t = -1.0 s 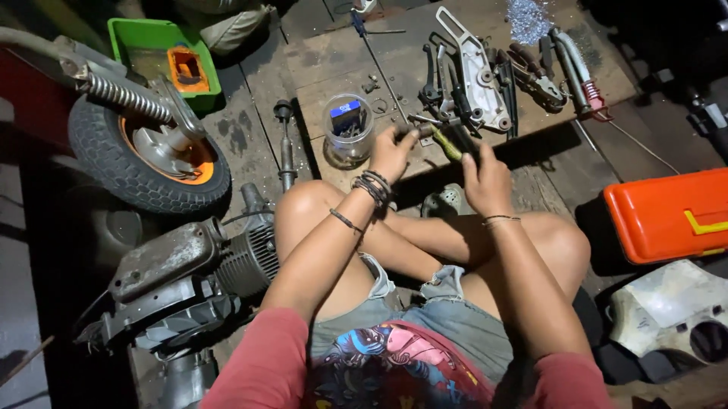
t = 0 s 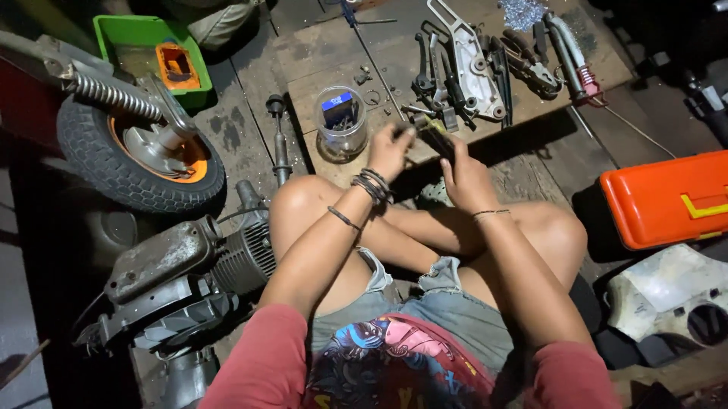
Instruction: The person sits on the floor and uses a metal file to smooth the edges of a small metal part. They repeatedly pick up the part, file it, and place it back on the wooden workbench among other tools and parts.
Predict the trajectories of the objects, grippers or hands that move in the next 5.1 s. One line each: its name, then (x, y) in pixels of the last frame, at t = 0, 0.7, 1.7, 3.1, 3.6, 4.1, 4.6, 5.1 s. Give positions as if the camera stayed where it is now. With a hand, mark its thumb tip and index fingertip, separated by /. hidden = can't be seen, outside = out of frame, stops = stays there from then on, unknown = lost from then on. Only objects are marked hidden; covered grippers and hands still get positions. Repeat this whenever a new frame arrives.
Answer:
dark flat metal file: (438, 141) (449, 132) (442, 145) (452, 138) (436, 140) (443, 128) (450, 127) (435, 138)
small dark metal part: (400, 132) (399, 131) (409, 138) (402, 136) (406, 129) (392, 131) (325, 88) hidden
left hand: (410, 132)/(410, 131) (411, 130)/(409, 129) (419, 142)/(419, 139) (412, 135)/(411, 133) (414, 128)/(411, 123) (401, 130)/(403, 130) (334, 95)/(328, 92) (335, 118)/(336, 103)
right hand: (445, 163)/(450, 140) (457, 155)/(458, 134) (452, 163)/(451, 147) (455, 155)/(464, 158) (449, 164)/(451, 156) (448, 149)/(450, 132) (455, 149)/(459, 131) (445, 158)/(450, 145)

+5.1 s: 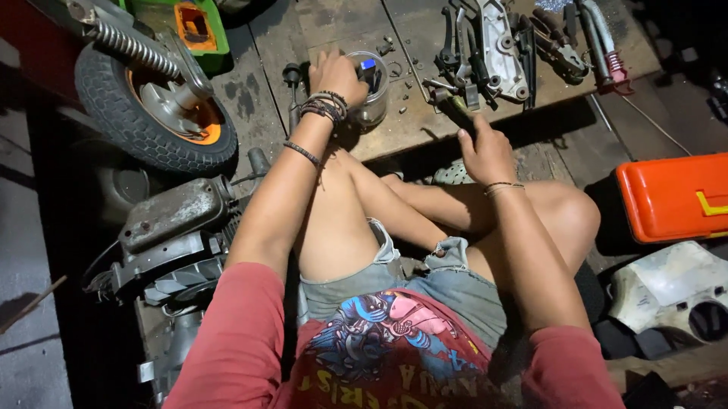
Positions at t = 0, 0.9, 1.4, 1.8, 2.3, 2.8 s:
dark flat metal file: (457, 114) (454, 118) (458, 121) (478, 110) (489, 94) (491, 79)
left hand: (355, 87)/(356, 71) (356, 88)/(346, 86) (357, 86)/(348, 83) (376, 61)/(368, 39) (442, 62)/(432, 64) (437, 49)/(434, 53)
right hand: (465, 135)/(471, 122) (461, 141)/(468, 122) (464, 140)/(470, 119) (476, 129)/(489, 107) (483, 115)/(495, 105) (487, 100)/(499, 81)

